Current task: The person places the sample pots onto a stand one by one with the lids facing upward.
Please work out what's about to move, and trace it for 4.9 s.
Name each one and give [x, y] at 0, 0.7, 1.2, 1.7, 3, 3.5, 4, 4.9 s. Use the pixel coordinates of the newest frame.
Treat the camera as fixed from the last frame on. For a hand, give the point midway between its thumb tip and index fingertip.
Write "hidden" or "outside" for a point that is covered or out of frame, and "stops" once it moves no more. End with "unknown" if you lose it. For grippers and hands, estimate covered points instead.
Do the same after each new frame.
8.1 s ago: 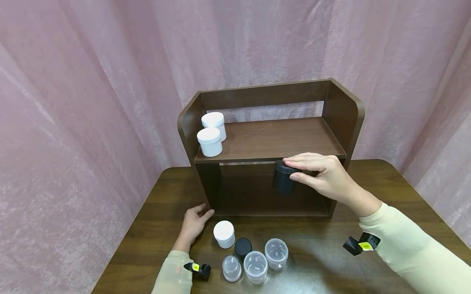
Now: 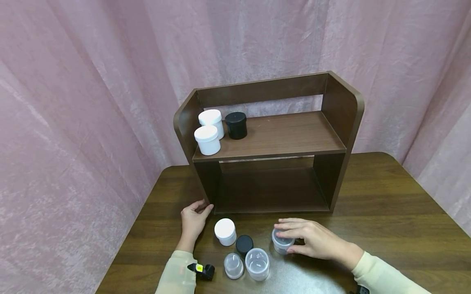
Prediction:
clear plastic pot: [283, 240] [286, 231] [285, 228] [285, 226] [280, 220] [275, 207] [269, 193] [257, 161]
right hand: [279, 241] [281, 232] [281, 228] [281, 224] [278, 215] [273, 203] [268, 191] [257, 160]

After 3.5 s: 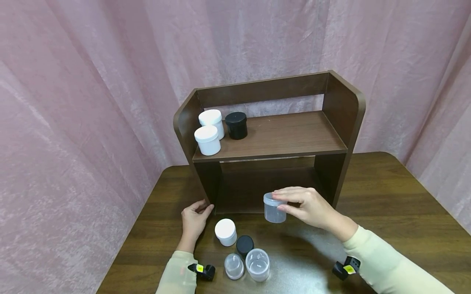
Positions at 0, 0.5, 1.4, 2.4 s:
clear plastic pot: [275, 207] [270, 194] [258, 162] [241, 139]
right hand: [273, 204] [268, 191] [258, 161] [239, 137]

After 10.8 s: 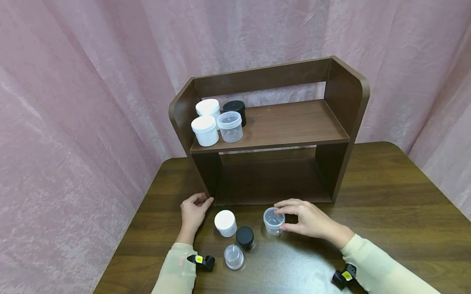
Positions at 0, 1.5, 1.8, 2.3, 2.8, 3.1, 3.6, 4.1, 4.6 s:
clear plastic pot: [274, 221] [273, 214] [276, 219] [278, 228] [278, 226] [277, 222] [277, 221] [277, 216] [277, 197]
right hand: [274, 221] [269, 208] [270, 209] [267, 221] [269, 224] [268, 221] [268, 217] [269, 212] [271, 195]

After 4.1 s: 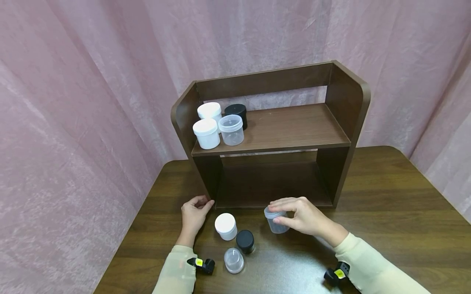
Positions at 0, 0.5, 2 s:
clear plastic pot: [277, 219] [278, 200] hidden
right hand: [269, 216] [271, 198] unknown

